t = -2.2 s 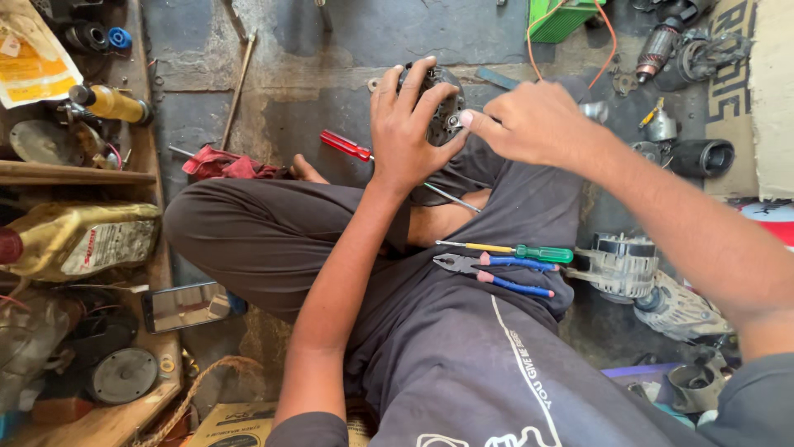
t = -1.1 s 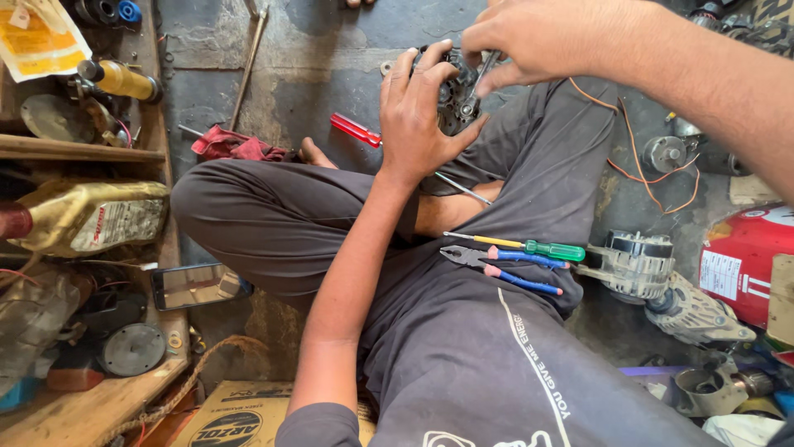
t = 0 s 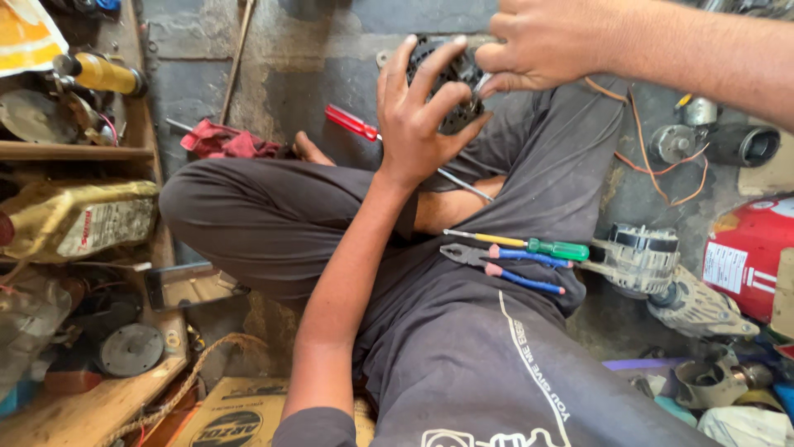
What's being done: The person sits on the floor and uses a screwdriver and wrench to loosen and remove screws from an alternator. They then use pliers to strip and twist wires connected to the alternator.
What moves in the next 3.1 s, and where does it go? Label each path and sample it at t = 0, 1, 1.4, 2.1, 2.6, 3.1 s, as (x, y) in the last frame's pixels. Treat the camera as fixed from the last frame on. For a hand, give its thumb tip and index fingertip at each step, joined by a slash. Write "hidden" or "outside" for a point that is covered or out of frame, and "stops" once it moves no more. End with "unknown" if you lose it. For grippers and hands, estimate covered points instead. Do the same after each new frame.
grey alternator with black end cover: (443, 84) (452, 88) (454, 86) (462, 81) (459, 73) (462, 74)
silver ring wrench: (499, 65) (491, 77) (492, 77) (558, 81) (570, 71) (572, 72)
left hand: (485, 112)/(461, 99) (484, 112)/(457, 63) (485, 109)/(459, 69) (500, 86)/(468, 78) (483, 110)/(470, 28) (489, 96)/(469, 23)
right hand: (487, 97)/(509, 56) (486, 104)/(503, 68) (485, 102)/(510, 69) (511, 89)/(541, 75) (502, 92)/(538, 81) (502, 86)/(538, 80)

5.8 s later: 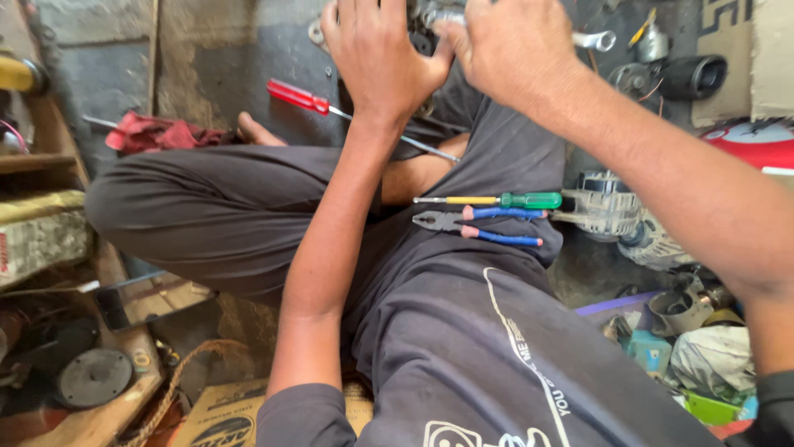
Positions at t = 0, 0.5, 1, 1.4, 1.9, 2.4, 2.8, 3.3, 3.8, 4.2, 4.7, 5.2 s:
grey alternator with black end cover: (412, 27) (405, 27) (398, 35) (396, 30) (402, 33) (403, 44) (385, 42) (376, 37) (393, 31) stops
silver ring wrench: (521, 30) (515, 35) (500, 68) (499, 66) outside (520, 170) (459, 148) stops
long orange wire: (614, 111) (614, 111) (614, 111) (614, 111) (614, 111) (614, 111) (614, 111) outside outside (664, 59) (691, 88) (739, 41)
left hand: (450, 27)/outside (445, 39)/outside (444, 44)/outside (437, 51)/outside (434, 55)/outside (443, 43)/(441, 13) (433, 33)/(426, 9) (408, 39)/outside (305, 153)/(309, 129) (564, 227)/(576, 170) (494, 201)/(504, 146) (429, 149)/(433, 144)
right hand: (443, 29)/(483, 25) (442, 37)/(485, 38) (441, 44)/(478, 56) (437, 50)/(477, 62) (538, 1)/(554, 2) (527, 175)/(533, 165) (428, 165)/(422, 146) (631, 105)/(650, 87) (728, 71)/(717, 74) (653, 89)/(626, 92) (635, 109)/(616, 110) (500, 212)/(491, 210)

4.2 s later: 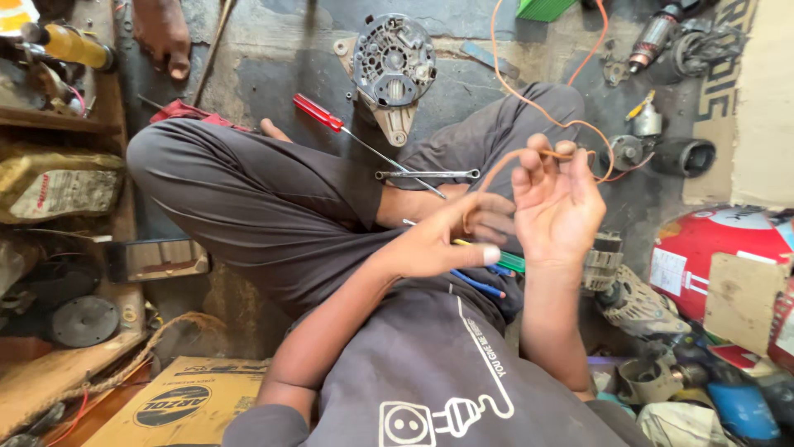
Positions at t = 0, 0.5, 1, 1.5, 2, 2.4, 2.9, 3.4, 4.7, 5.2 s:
long orange wire: (583, 124) (586, 153) (603, 107) (536, 112) (499, 114) (493, 100) (489, 106) (506, 103) (446, 117) (400, 102)
blue-handled pliers: (471, 278) (471, 278) (471, 278) (429, 254) (428, 254) (463, 202) (450, 192) (442, 192) (461, 187) (456, 213)
left hand: (492, 255)/(513, 208) (433, 219)/(448, 173) (382, 162)/(387, 160) (394, 175)/(405, 182) (401, 169)/(417, 158) (406, 164)/(410, 164) (446, 190)/(444, 182) (443, 198)/(440, 191) (365, 195)/(411, 251) (447, 199)/(461, 187)
right hand: (589, 152)/(566, 150) (574, 167)/(558, 165) (451, 238)/(445, 236) (455, 278)/(460, 271) (455, 279)/(460, 266) (488, 283)/(467, 234) (467, 267)/(461, 226) (473, 247)/(466, 229) (471, 263)/(469, 229) (478, 257)/(482, 245)

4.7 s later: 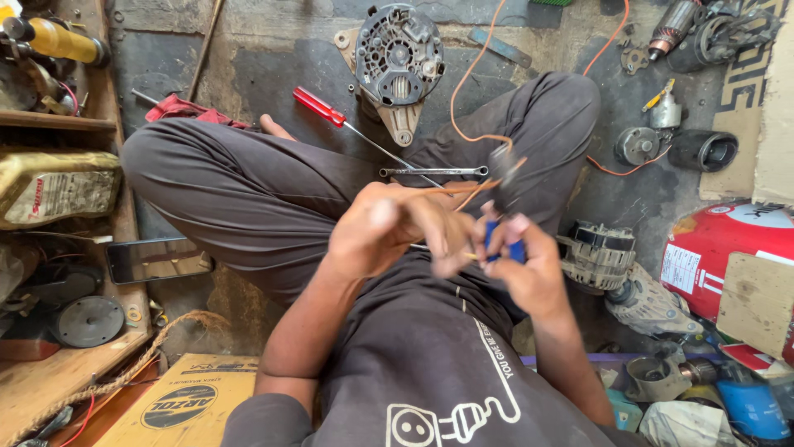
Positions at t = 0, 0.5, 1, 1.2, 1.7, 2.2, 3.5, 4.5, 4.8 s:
long orange wire: (496, 139) (471, 114) (503, 102) (512, 114) (546, 143) (544, 54) (548, 34) (541, 48) (531, 54)
blue-handled pliers: (502, 209) (514, 229) (489, 212) (490, 215) (476, 207) (507, 63) (507, 61) (494, 75) (493, 70)
left hand: (391, 209)/(438, 266) (472, 205)/(487, 191) (416, 228)/(379, 159) (453, 194)/(460, 166) (475, 155)/(487, 186) (138, 266)/(68, 217) unknown
right hand: (490, 264)/(489, 230) (499, 259)/(504, 248) (496, 239)/(494, 224) (482, 252)/(477, 209) (475, 235)/(465, 184) (482, 99)/(490, 60) (490, 96)/(489, 82) (468, 105)/(467, 77) (470, 99)/(467, 75)

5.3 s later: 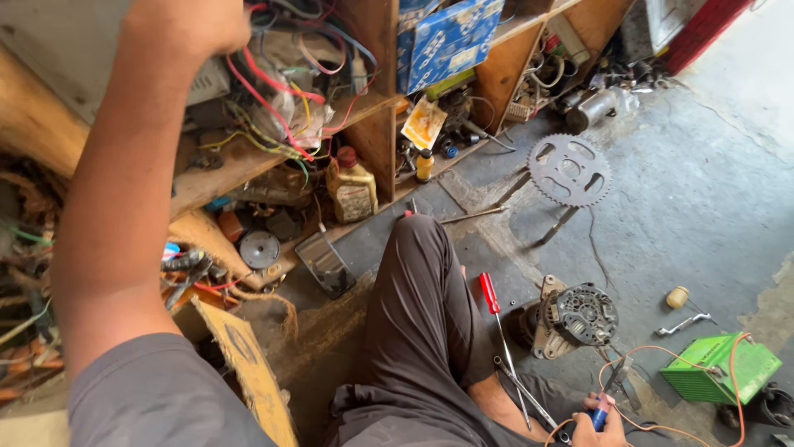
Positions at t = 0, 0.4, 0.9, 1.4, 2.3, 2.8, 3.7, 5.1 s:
long orange wire: (639, 425) (657, 424) (662, 418) (680, 438) (667, 438) outside outside outside
blue-handled pliers: (605, 400) (610, 394) (605, 390) (610, 424) (597, 400) (590, 425) (573, 426) (591, 391)
short grey wire: hidden hidden outside (482, 243) (487, 420) (481, 442) (506, 397) (512, 416)
left hand: (232, 27)/(224, 13) (245, 39)/(232, 19) outside (570, 443)/(597, 439) (567, 393)/(567, 393) (528, 264)/(527, 271) (524, 361)/(529, 363) outside
right hand: (577, 399)/(588, 387) (581, 400)/(607, 377) (578, 397)/(594, 381) (571, 436)/(596, 419) (562, 409)/(570, 386) (545, 441)/(532, 439) outside outside

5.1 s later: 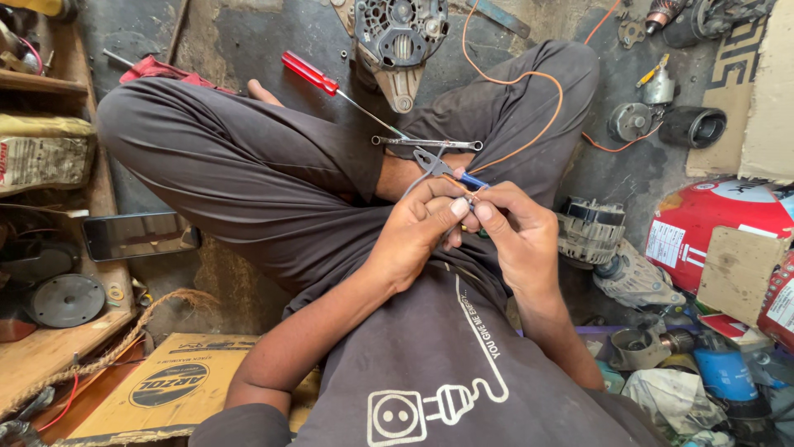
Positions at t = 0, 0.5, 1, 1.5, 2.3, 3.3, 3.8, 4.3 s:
long orange wire: (557, 84) (542, 87) (541, 89) (536, 88) (539, 100) (534, 94) (534, 95) (503, 95)
short grey wire: (419, 178) (415, 175) (416, 181) (386, 186) (388, 183) (367, 164) (359, 161) (340, 123)
left hand: (459, 204)/(463, 196) (452, 200)/(467, 194) (460, 204)/(467, 211) (466, 208)/(472, 197) (459, 209)/(468, 200) (449, 182)/(457, 167) (444, 163)/(453, 156) (439, 119)/(444, 114)
right hand: (481, 208)/(473, 201) (465, 218)/(476, 206) (485, 218)/(476, 193) (476, 217)/(478, 209) (483, 218)/(470, 215) (471, 177)/(457, 184) (456, 165)/(461, 164) (458, 129)/(472, 120)

